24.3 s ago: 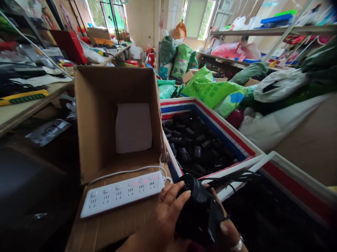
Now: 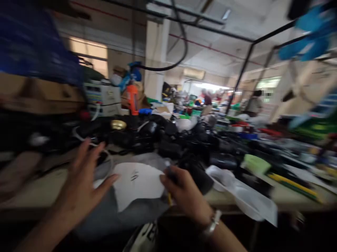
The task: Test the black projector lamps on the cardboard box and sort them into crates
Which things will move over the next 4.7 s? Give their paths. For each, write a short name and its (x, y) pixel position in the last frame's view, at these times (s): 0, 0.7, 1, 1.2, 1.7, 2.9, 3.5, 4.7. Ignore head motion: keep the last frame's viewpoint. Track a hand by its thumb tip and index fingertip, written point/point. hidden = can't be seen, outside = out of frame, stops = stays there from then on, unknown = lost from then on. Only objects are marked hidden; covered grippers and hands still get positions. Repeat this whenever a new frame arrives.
large white paper with handwritten character: (138, 183) (132, 191) (112, 157) (117, 161) (114, 162) stops
small torn white paper scrap: hidden hidden (155, 175) (144, 172) (145, 174) (142, 174) stops
black pen: (170, 172) (148, 168) (164, 159) (158, 159) (168, 151) (155, 167) (155, 168) (158, 166)
left hand: (117, 168)/(110, 145) (138, 173)/(134, 182) (121, 140)/(122, 143) (130, 152)/(132, 149) (139, 177)/(141, 171) (134, 181)/(129, 187) stops
right hand: (157, 177)/(159, 178) (143, 168)/(142, 176) (156, 159)/(158, 165) (149, 162)/(152, 164) (165, 144)/(160, 154) (142, 168)/(143, 174) (143, 168)/(145, 175) (145, 166)/(149, 174)

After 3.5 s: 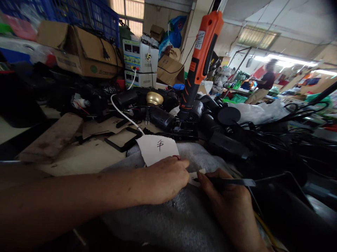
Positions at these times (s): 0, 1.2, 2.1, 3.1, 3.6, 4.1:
black pen: (225, 181) (229, 179) (230, 180) (264, 189) hidden hidden
right hand: (202, 173)/(202, 183) (206, 171)/(207, 182) (205, 171)/(206, 182) (232, 169)/(226, 186) outside unknown

